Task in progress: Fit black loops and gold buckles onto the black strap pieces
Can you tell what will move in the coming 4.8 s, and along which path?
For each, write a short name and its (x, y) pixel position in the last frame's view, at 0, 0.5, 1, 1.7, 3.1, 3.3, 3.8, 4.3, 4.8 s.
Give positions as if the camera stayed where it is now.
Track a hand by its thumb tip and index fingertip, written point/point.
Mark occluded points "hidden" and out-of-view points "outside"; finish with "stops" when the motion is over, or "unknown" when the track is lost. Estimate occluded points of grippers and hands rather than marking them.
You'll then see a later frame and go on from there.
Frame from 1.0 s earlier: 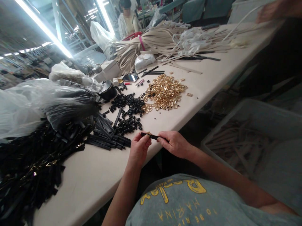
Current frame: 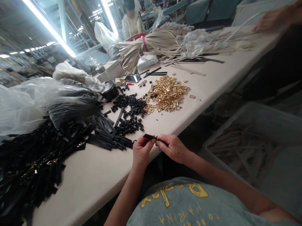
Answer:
black strap piece: (152, 137) (159, 149) (158, 147) (154, 132) (154, 119) (151, 118) (148, 121) (150, 126) (151, 125)
gold buckle: (156, 138) (158, 146) (157, 145) (157, 141) hidden hidden hidden hidden hidden
small black loop: hidden hidden hidden hidden (141, 120) (146, 125) (149, 126) (153, 131) (151, 131)
left hand: (155, 139)/(153, 138) (159, 149)/(157, 141) (156, 147)/(156, 148) (158, 143)/(157, 143) (143, 122)/(143, 123) (146, 125)/(145, 126) (149, 129)/(147, 126) (153, 134)/(151, 131) (152, 131)/(148, 130)
right hand: (157, 143)/(160, 148) (159, 149)/(164, 155) (159, 142)/(163, 143) (156, 142)/(151, 140) (156, 127)/(156, 132) (153, 126)/(155, 132) (152, 131)/(152, 135) (155, 135)/(158, 139) (154, 133)/(150, 126)

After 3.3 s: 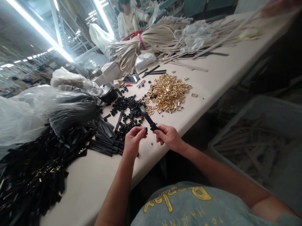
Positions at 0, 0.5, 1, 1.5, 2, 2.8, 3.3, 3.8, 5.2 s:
black strap piece: (150, 122) (148, 125) (150, 130) (151, 129) (154, 129) (153, 128) (152, 128) (151, 131) (140, 135)
small black loop: (146, 129) (149, 130) (153, 135) (151, 134) (149, 134) (149, 134) (154, 134) (151, 133) (147, 135)
left hand: (145, 129)/(145, 130) (149, 133)/(147, 130) (154, 138)/(151, 135) (152, 135)/(149, 133) (150, 134)/(146, 133) (149, 135)/(147, 133) (156, 137)/(153, 133) (153, 135)/(150, 132) (148, 134)/(147, 132)
right hand: (153, 131)/(155, 136) (152, 135)/(153, 140) (155, 139)/(159, 144) (154, 137)/(151, 130) (153, 138)/(150, 133) (153, 135)/(151, 134) (157, 136)/(151, 123) (155, 135)/(151, 121) (154, 137)/(147, 127)

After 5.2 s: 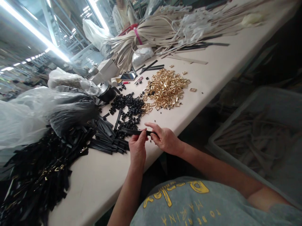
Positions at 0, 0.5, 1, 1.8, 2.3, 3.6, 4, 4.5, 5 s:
black strap piece: (138, 132) (135, 135) (44, 176) hidden hidden hidden hidden hidden hidden
black strap piece: hidden hidden hidden (116, 144) (104, 153) (142, 143) (152, 150) (150, 151) (154, 144)
left hand: (146, 131)/(145, 130) (130, 134)/(134, 133) (44, 177)/(50, 177) (127, 150)/(130, 148) (115, 159)/(116, 160) (129, 150)/(127, 144) (142, 148)/(141, 138) (146, 151)/(146, 143) (147, 167)/(148, 166)
right hand: (152, 134)/(145, 125) (153, 130)/(150, 116) unknown

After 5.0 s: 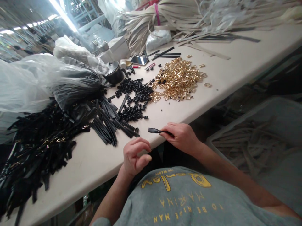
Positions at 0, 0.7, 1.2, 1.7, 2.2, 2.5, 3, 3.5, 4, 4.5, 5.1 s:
black strap piece: (159, 131) (154, 135) (158, 134) (158, 131) (155, 127) (154, 125) (151, 126) (154, 140) (153, 140) (153, 140) (163, 127)
small black loop: (137, 131) (137, 131) (137, 129) (138, 126) (144, 125) (144, 124) (146, 126) (151, 140) hidden hidden hidden
left hand: (152, 150)/(151, 150) (150, 135)/(152, 140) (138, 132)/(137, 132) (138, 127)/(137, 127) (144, 126)/(141, 125) (144, 126)/(143, 123) (147, 125)/(144, 123) (151, 137)/(150, 137) (155, 155)/(154, 153) (147, 140)/(147, 138) (161, 125)/(158, 117)
right hand: (161, 133)/(162, 134) (156, 138)/(154, 135) (159, 135)/(158, 137) (158, 132)/(157, 134) (156, 127)/(156, 130) (155, 125)/(154, 127) (153, 127)/(154, 129) (159, 140)/(157, 141) (154, 159)/(148, 148) (161, 142)/(156, 140) (162, 129)/(160, 126)

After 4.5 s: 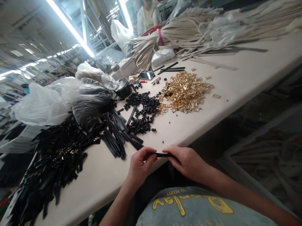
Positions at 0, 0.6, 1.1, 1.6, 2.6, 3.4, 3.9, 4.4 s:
black strap piece: (162, 155) (172, 141) (183, 137) (186, 137) (173, 132) (175, 140) stops
gold buckle: hidden hidden (164, 109) (165, 111) (170, 129) (172, 138) (173, 141) (170, 140)
left hand: (156, 155)/(155, 153) (170, 139)/(166, 131) (163, 113)/(163, 111) (161, 115)/(162, 114) (171, 133)/(169, 128) (170, 138)/(169, 134) (172, 142)/(168, 139) (169, 141)/(167, 139)
right hand: (170, 157)/(165, 155) (171, 143)/(169, 140) (185, 139)/(180, 137) (187, 139)/(182, 136) (175, 133)/(172, 136) (174, 140)/(171, 140) (172, 144)/(171, 145) (175, 144)/(172, 146)

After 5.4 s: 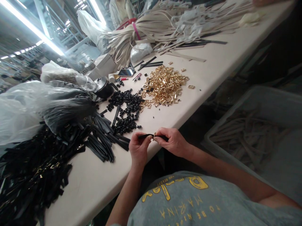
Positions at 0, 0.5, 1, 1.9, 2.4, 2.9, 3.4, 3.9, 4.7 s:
black strap piece: (151, 136) (153, 137) (152, 146) (148, 122) (144, 117) (146, 114) (145, 115) stops
small black loop: hidden hidden hidden hidden hidden hidden (129, 125) (134, 130) (135, 128)
left hand: (152, 136)/(146, 136) (147, 140)/(149, 139) (153, 145)/(151, 145) (153, 137)/(154, 138) (134, 127)/(135, 125) (127, 131)/(128, 129) (131, 125)/(131, 125) (132, 133)/(133, 129) (136, 129)/(135, 129)
right hand: (155, 138)/(156, 140) (155, 137)/(160, 140) (154, 138)/(162, 141) (149, 134)/(146, 135) (151, 128)/(153, 132) (152, 126)/(154, 129) (152, 127)/(154, 131) stops

